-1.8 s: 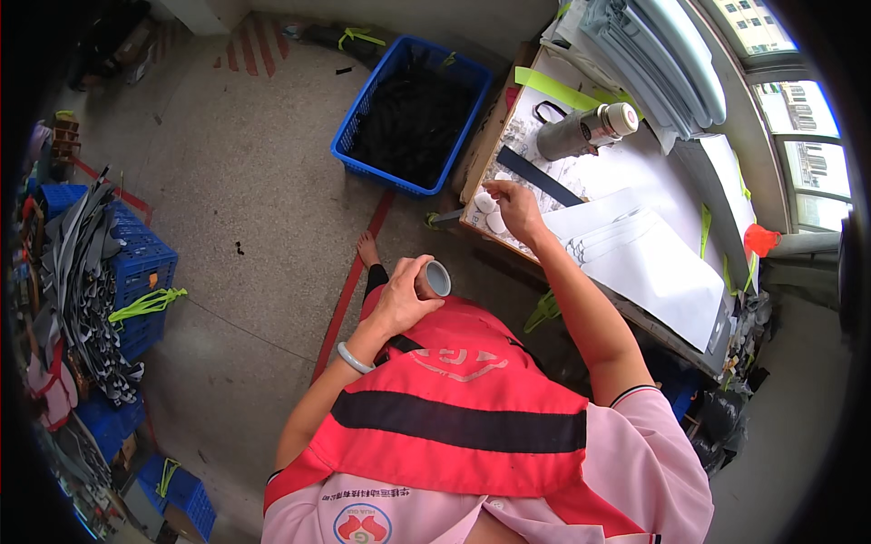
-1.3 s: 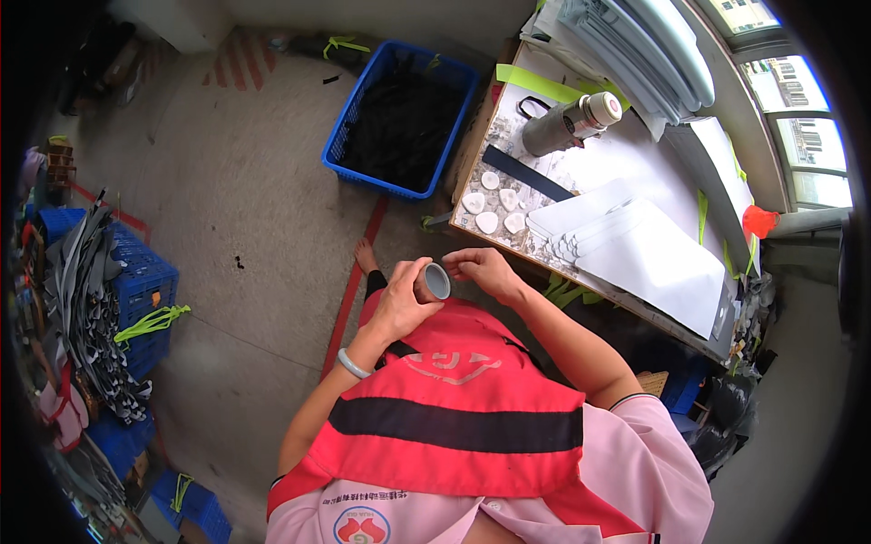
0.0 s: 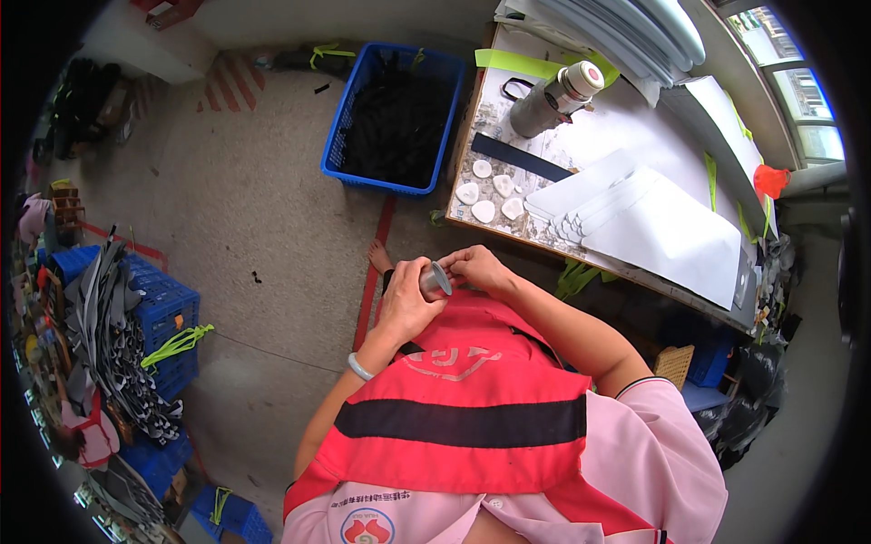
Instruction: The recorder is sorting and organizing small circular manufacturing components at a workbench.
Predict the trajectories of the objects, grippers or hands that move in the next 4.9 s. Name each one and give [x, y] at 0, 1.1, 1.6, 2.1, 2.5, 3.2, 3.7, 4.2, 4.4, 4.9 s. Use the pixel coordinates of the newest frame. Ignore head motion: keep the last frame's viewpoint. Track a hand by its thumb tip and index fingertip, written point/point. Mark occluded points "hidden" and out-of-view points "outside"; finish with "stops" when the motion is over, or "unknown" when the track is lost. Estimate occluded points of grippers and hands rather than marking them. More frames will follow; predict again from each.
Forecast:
right hand: [452, 269]/[436, 269] [453, 265]/[438, 267] [480, 233]/[464, 234] [505, 210]/[492, 203] [497, 205]/[485, 200] [500, 205]/[482, 199] [499, 209]/[480, 203] stops

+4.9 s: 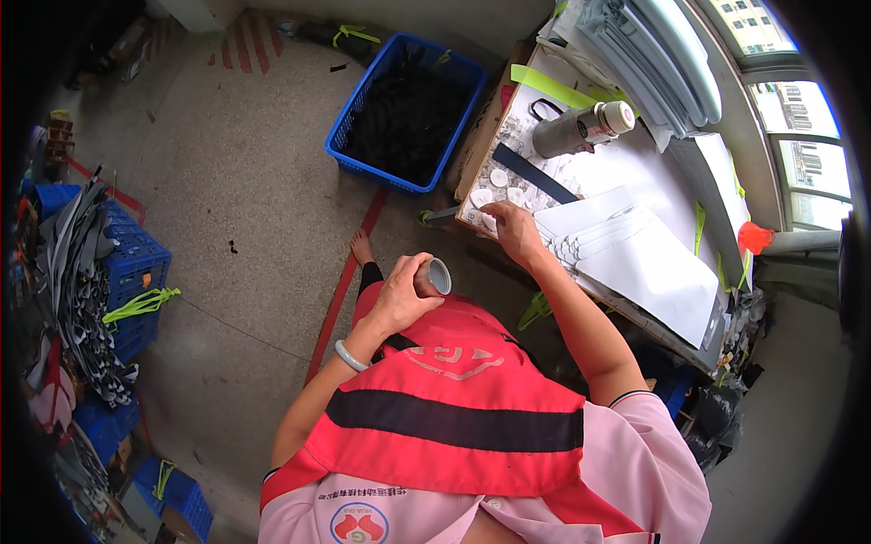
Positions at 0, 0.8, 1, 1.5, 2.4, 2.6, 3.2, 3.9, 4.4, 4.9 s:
right hand: [499, 220]/[484, 211] [498, 217]/[487, 209] [493, 216]/[486, 209] [461, 258]/[444, 252] [459, 261]/[443, 258] [471, 249]/[455, 247] [497, 217]/[484, 213] [503, 189]/[494, 185] [508, 174]/[502, 169] [509, 175]/[503, 170]

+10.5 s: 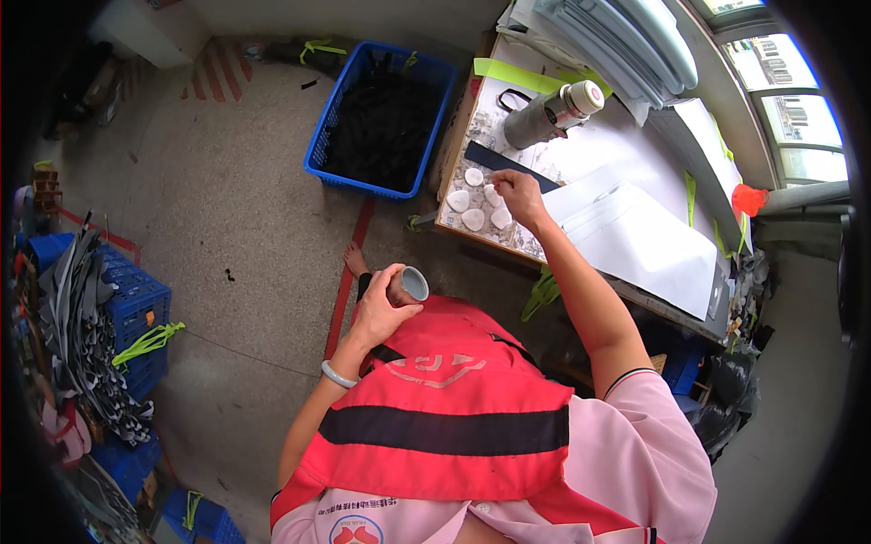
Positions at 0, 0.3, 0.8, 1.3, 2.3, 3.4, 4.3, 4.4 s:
small metal cup: [408, 286] [408, 287] [409, 286] [408, 287] [409, 287] [417, 278] [436, 284] [438, 285]
left hand: [419, 309]/[402, 266] [417, 309]/[402, 267] [419, 308]/[402, 267] [418, 309]/[401, 267] [419, 310]/[402, 267] [427, 301]/[411, 259] [442, 309]/[432, 265] [445, 310]/[436, 267]
right hand: [500, 184]/[492, 179] [498, 181]/[490, 175] [495, 180]/[488, 176] [491, 177]/[485, 174] [477, 170]/[467, 163] [474, 213]/[461, 208] [452, 273]/[440, 271] [453, 274]/[443, 274]

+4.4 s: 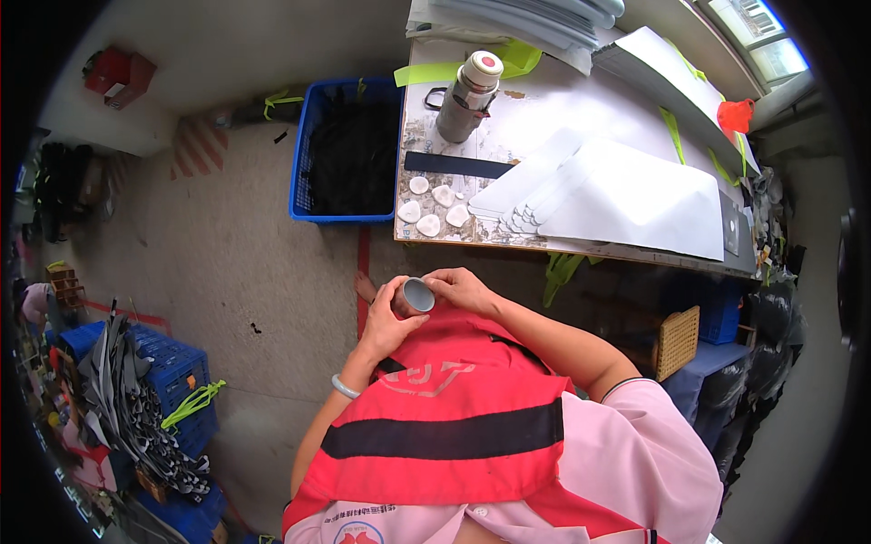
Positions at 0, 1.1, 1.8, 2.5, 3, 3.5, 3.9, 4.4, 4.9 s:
small metal cup: [415, 296] [468, 297] [436, 273] [402, 275] [400, 273] [378, 273] stops
left hand: [425, 319]/[407, 280] [402, 231]/[400, 215] [409, 284]/[415, 241] [406, 294]/[409, 250] [409, 295]/[405, 248] [391, 292]/[378, 247] [385, 293]/[369, 251] stops
right hand: [427, 282]/[420, 284] [479, 293]/[478, 284] [444, 271]/[443, 264] [419, 254]/[405, 267] [425, 253]/[412, 267] [422, 208]/[415, 221] [425, 192]/[422, 204] [409, 200]/[414, 210] [410, 195]/[417, 203]

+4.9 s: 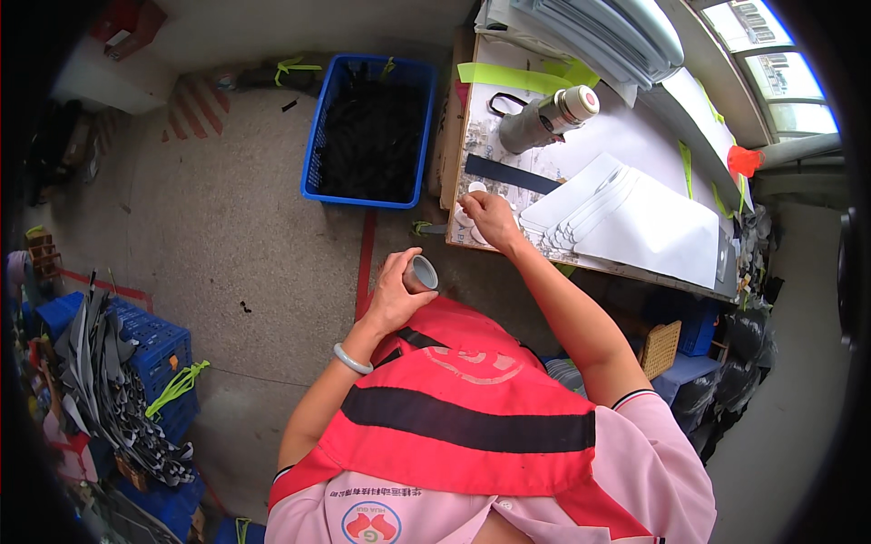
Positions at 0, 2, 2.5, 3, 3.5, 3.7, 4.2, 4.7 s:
right hand: [462, 197]/[464, 205] [491, 225]/[487, 226] [481, 218]/[479, 221] [514, 202]/[506, 203] [510, 189]/[505, 192] [507, 198]/[501, 201] [508, 201]/[503, 199] [516, 219]/[512, 220]

